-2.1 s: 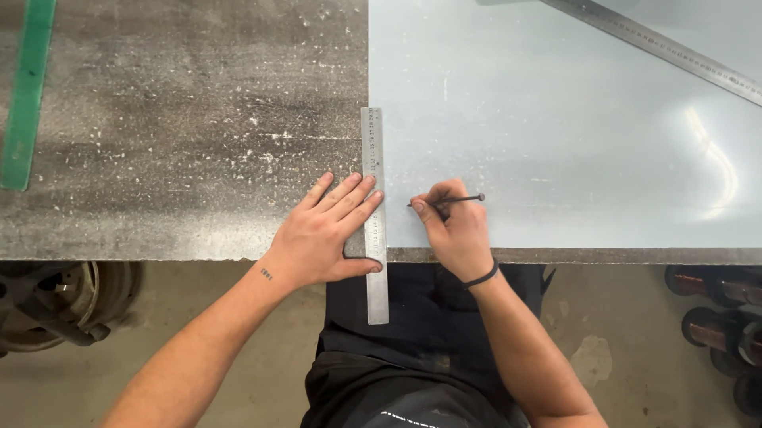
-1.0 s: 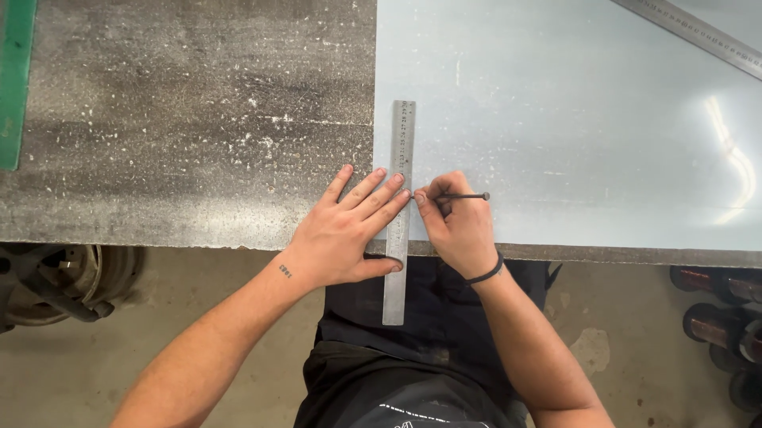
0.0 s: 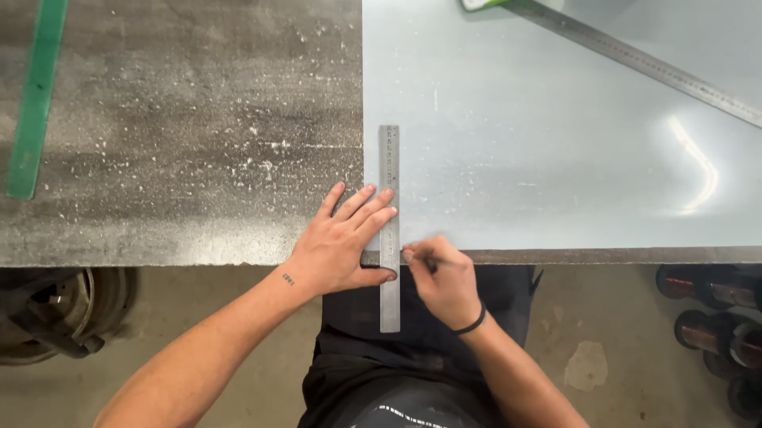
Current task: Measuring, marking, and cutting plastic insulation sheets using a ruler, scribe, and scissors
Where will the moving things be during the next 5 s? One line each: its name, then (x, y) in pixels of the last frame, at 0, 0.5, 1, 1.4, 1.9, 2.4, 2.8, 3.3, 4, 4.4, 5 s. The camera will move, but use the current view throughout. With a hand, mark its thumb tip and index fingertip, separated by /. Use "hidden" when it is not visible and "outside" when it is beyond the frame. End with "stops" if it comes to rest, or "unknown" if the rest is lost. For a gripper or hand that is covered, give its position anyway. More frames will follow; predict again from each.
short steel ruler: (389, 228) (392, 230) (402, 228) (409, 231) (409, 231) (410, 237) (409, 245) (424, 241) stops
dark metal nail scribe: (433, 258) (457, 208) (458, 211) (457, 212) (457, 217) (461, 258) (495, 204) (482, 209) (476, 210) (475, 216) (494, 231)
left hand: (391, 278)/(395, 209) (393, 279)/(394, 214) (405, 279)/(405, 214) (410, 282)/(412, 217) (411, 283)/(413, 218) (411, 284)/(413, 221) (413, 278)/(412, 234) (426, 273)/(426, 231) stops
right hand: (407, 254)/(417, 259) (428, 205)/(441, 209) (426, 208)/(438, 212) (427, 208)/(438, 213) (428, 211)/(437, 216) (429, 253)/(441, 257) (462, 203)/(477, 205) (450, 209)/(463, 210) (447, 209)/(457, 212) (446, 211)/(456, 216) (457, 229)/(465, 229)

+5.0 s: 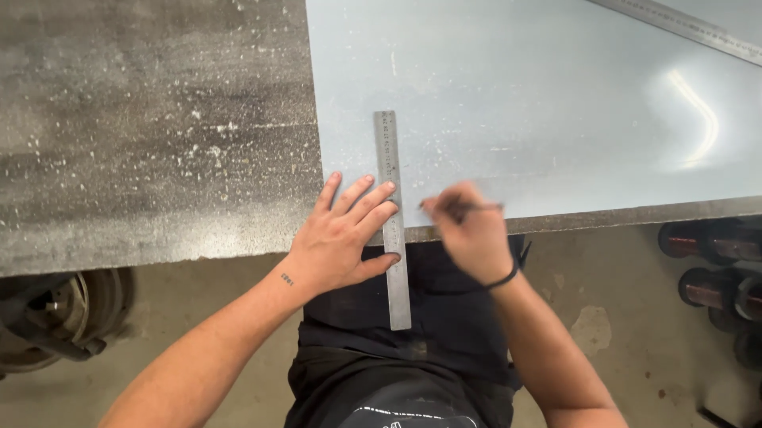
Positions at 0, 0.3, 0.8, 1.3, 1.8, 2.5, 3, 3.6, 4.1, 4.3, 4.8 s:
short steel ruler: (392, 220) (394, 219) (408, 215) (410, 215) (410, 215) (411, 214) (410, 219) (420, 216) (429, 217) stops
dark metal nail scribe: (462, 207) (464, 180) (462, 182) (462, 187) (461, 189) (464, 231) (485, 179) (482, 183) (482, 186) (481, 185) (477, 206)
left hand: (395, 258)/(393, 208) (397, 258)/(396, 207) (410, 255)/(409, 203) (413, 257)/(412, 205) (414, 255)/(412, 205) (413, 256)/(412, 205) (413, 257)/(409, 213) (422, 253)/(420, 209) (431, 255)/(430, 211) stops
right hand: (424, 208)/(432, 207) (430, 181)/(444, 182) (428, 184)/(439, 185) (431, 184)/(440, 190) (430, 188)/(439, 192) (431, 230)/(441, 230) (450, 178)/(465, 182) (448, 179)/(461, 185) (448, 181)/(459, 187) (448, 180)/(459, 188) (448, 193)/(457, 204)

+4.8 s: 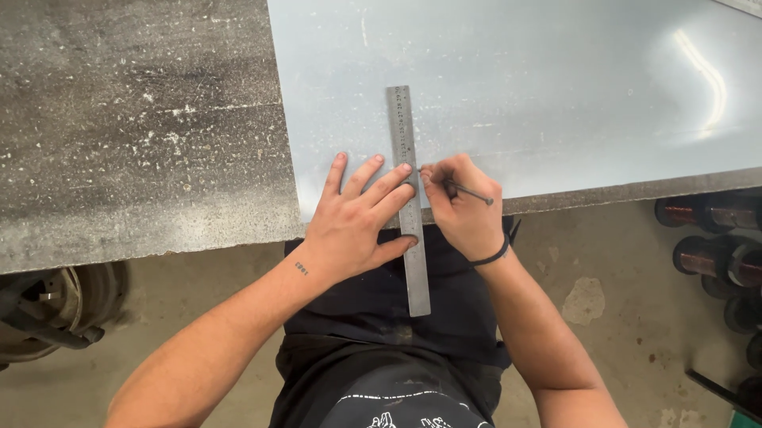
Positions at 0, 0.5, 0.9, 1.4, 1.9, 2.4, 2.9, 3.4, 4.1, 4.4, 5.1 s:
short steel ruler: (408, 201) (408, 207) (407, 213) (412, 206) (427, 204) (428, 204) (430, 207) (422, 209) (437, 212) (452, 210) (451, 211)
dark metal nail scribe: (457, 187) (472, 211) (487, 156) (485, 162) (483, 162) (481, 165) (483, 214) (529, 159) (506, 157) (505, 158) (499, 181)
left hand: (410, 240)/(409, 192) (410, 243)/(408, 200) (409, 245)/(406, 205) (415, 238)/(413, 198) (430, 240)/(428, 199) (432, 240)/(429, 199) (431, 241)/(427, 201) (428, 240)/(423, 204) (441, 243)/(440, 203) (454, 242)/(454, 203) (452, 240)/(456, 201)
right hand: (426, 174)/(436, 185) (434, 208)/(446, 209) (452, 156)/(467, 158) (448, 157)/(461, 162) (447, 158)/(457, 165) (449, 159)/(458, 165) (450, 199)/(458, 208) (488, 157)/(505, 156) (467, 157)/(483, 162) (467, 159)/(480, 162) (469, 175)/(479, 178)

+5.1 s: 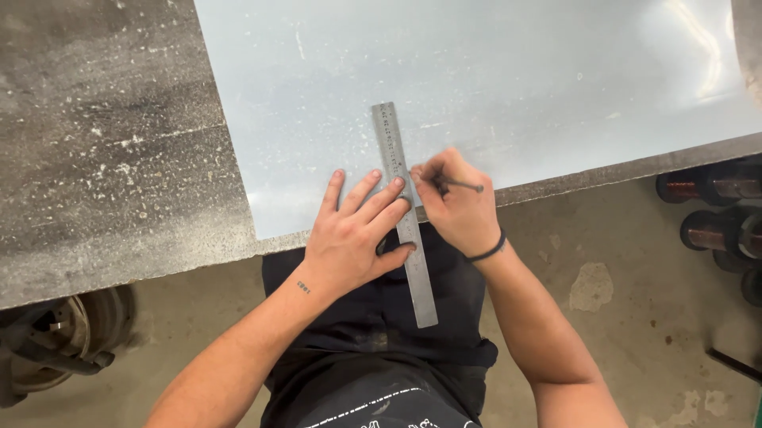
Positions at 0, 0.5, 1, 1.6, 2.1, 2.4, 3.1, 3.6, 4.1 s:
short steel ruler: (405, 215) (405, 217) (188, 211) (175, 209) stops
dark metal nail scribe: (448, 181) (471, 208) (623, 207) (567, 145) (569, 149) (562, 149) stops
pale blue plastic insulation sheet: (473, 95) (473, 95) (477, 83) (483, 53) stops
left hand: (410, 244)/(406, 205) (408, 245)/(404, 208) (199, 235)/(200, 197) (449, 248)/(434, 166) (407, 227)/(380, 157) (360, 235)/(298, 170) (391, 214)/(355, 147) (514, 222)/(503, 140) (343, 194)/(300, 138)
right hand: (419, 177)/(426, 180) (431, 207)/(445, 207) (596, 200)/(554, 190) (550, 125)/(543, 124) (547, 131)/(547, 129) (537, 137)/(539, 132) stops

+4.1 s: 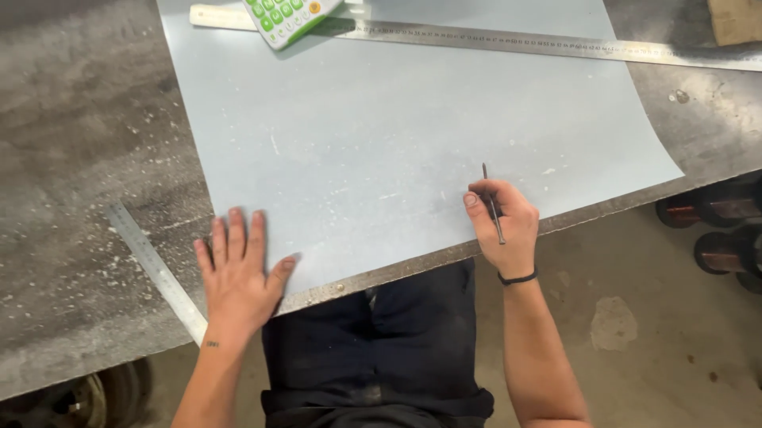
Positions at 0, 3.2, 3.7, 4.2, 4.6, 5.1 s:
dark metal nail scribe: (493, 204) (712, 73) stops
pale blue plastic insulation sheet: (413, 121) (413, 121) (411, 130) (410, 150) (448, 154) (497, 127)
metal scissors: hidden hidden hidden outside (740, 138) (676, 164)
left hand: (306, 258)/(271, 213) (654, 172)/(650, 163) (623, 192)/(605, 188) (616, 173)/(604, 165) (568, 221)/(556, 214) (621, 192)/(604, 194)

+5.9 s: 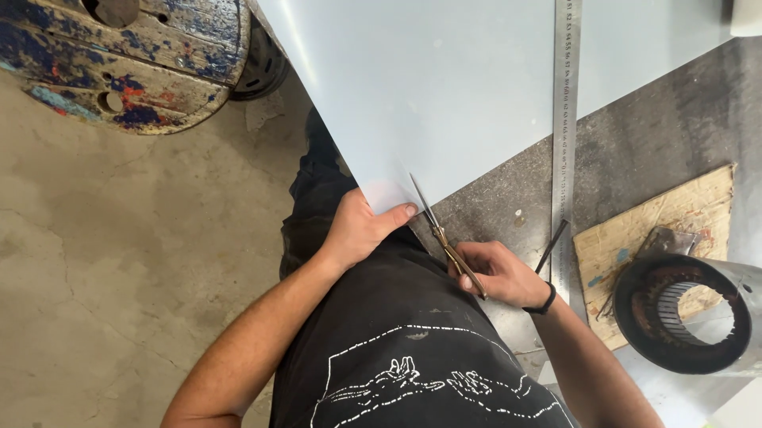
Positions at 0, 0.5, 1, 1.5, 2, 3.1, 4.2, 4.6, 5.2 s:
pale blue plastic insulation sheet: (458, 74) (461, 84) (454, 94) (454, 101) (450, 100) (446, 101) stops
metal scissors: (444, 239) (442, 240) (441, 239) (441, 238) (439, 237) (436, 236) (433, 225) (430, 218) (428, 211)
left hand: (416, 209)/(410, 195) (413, 210)/(408, 196) (413, 210)/(409, 196) (410, 210)/(407, 197) (411, 207)/(407, 207) (407, 205)/(408, 218) (396, 198)/(408, 220) stops
right hand: (451, 281)/(460, 281) (451, 281)/(460, 282) (452, 280)/(460, 282) (455, 279)/(460, 282) (452, 279)/(459, 284) (447, 285)/(458, 285) (444, 270)/(451, 272) (439, 263)/(447, 265) (438, 256)/(446, 259)

